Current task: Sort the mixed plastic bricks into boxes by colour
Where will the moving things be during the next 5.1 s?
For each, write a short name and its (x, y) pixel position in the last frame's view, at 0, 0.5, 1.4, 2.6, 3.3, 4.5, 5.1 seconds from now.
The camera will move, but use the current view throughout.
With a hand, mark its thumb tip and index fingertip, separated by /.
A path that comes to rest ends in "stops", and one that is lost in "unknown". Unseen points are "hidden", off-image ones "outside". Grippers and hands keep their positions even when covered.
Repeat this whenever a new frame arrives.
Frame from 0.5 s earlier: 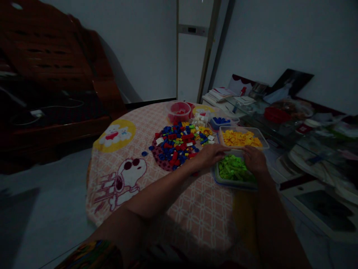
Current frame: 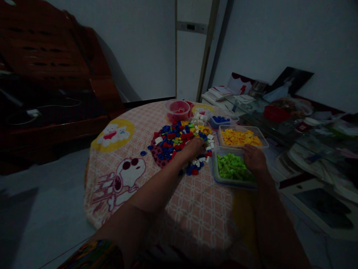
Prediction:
small green brick: (177, 140) (177, 140) (177, 140) (177, 140) (187, 138) hidden hidden
left hand: (202, 149)/(204, 149) (200, 148)/(203, 148) (201, 134)/(206, 130) (174, 139)/(178, 138) (187, 136)/(187, 137) (173, 149)/(175, 145) (170, 144)/(173, 143)

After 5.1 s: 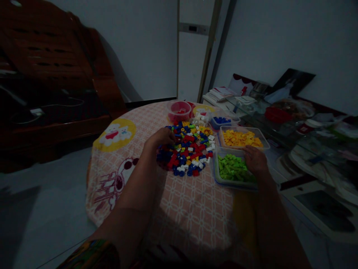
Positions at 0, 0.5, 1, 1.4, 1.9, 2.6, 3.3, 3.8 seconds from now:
left hand: (171, 144)/(174, 143) (173, 145)/(175, 144) (201, 142)/(203, 143) (208, 146)/(213, 142) (176, 150)/(175, 147) (192, 141)/(191, 141) (208, 148)/(210, 149) (180, 150)/(184, 151)

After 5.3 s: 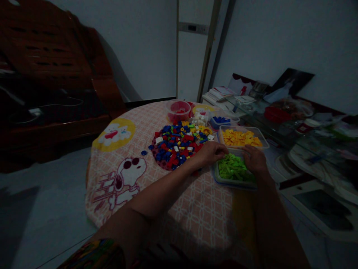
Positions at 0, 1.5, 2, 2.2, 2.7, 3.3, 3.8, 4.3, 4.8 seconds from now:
small green brick: hidden hidden hidden hidden hidden hidden (189, 138) (197, 144) hidden
left hand: (223, 157)/(228, 155) (167, 137)/(168, 134) (168, 138)/(169, 136) (164, 141)/(167, 140) (171, 142)/(173, 142) (175, 146)/(175, 143) (189, 140)/(188, 137) (196, 146)/(197, 145) (217, 154)/(225, 148)

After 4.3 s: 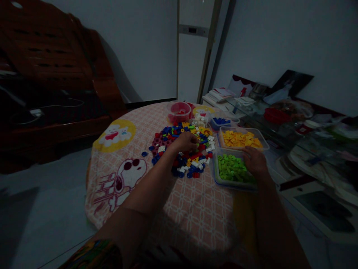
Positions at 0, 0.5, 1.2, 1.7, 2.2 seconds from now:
left hand: (197, 147)/(197, 147) (217, 155)/(225, 149) (166, 137)/(165, 134) (178, 144)/(183, 142) (192, 148)/(196, 144)

